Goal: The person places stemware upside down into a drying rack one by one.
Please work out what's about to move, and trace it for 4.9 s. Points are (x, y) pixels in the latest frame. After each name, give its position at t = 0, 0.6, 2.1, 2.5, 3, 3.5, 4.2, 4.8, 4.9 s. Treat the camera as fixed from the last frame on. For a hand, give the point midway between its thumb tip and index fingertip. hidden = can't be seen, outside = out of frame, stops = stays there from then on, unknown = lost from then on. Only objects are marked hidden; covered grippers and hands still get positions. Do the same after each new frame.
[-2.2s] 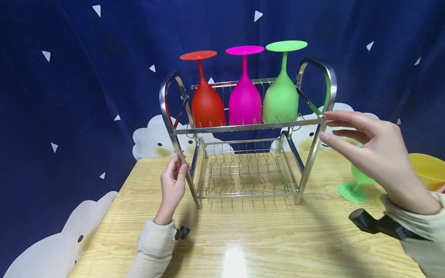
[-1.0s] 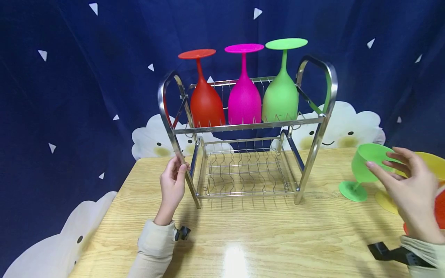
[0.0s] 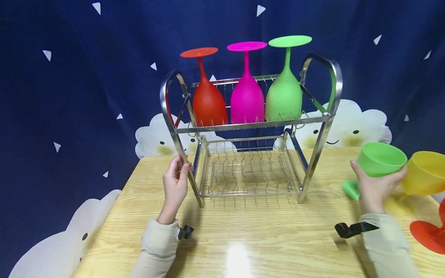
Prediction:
green plastic goblet: (377, 165) (377, 165) (323, 183) (292, 184) (262, 189) (258, 200) (250, 187) (250, 181) (252, 181)
left hand: (189, 160) (190, 160) (190, 160) (190, 160) (189, 165) (243, 191) (231, 185) stops
right hand: (382, 162) (385, 162) (326, 180) (295, 179) (263, 189) (255, 200) (264, 203) (276, 174) (276, 172)

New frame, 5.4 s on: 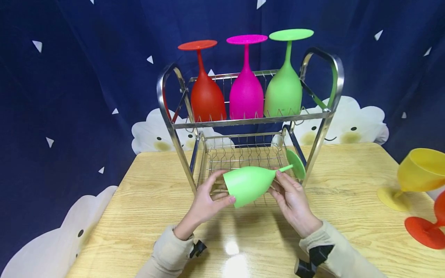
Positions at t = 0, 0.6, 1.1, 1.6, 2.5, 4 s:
green plastic goblet: (255, 182) (260, 183) (256, 181) (243, 167) (220, 165) (218, 165)
left hand: (233, 184) (209, 176) (183, 161) (187, 159) stops
right hand: (277, 171) (282, 170) (277, 166) (256, 153) (219, 152) (258, 171)

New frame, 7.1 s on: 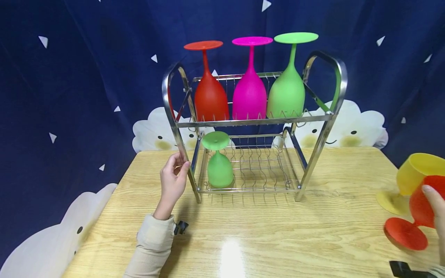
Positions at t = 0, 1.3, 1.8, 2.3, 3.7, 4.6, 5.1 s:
red plastic goblet: hidden (343, 189) (312, 183) (298, 176) (273, 194) (272, 187) (263, 175)
left hand: (189, 159) (189, 159) (216, 174) (254, 200) (242, 193) (191, 166) (189, 155)

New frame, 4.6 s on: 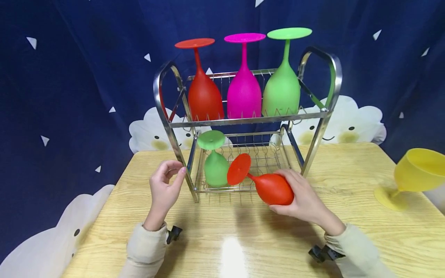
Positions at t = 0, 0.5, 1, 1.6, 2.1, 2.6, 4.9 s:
red plastic goblet: (268, 186) (259, 174) (250, 162) (246, 162) stops
left hand: (186, 166) (184, 155) stops
right hand: (274, 189) (260, 174) (253, 163) (259, 166) (296, 177) (341, 179) unknown

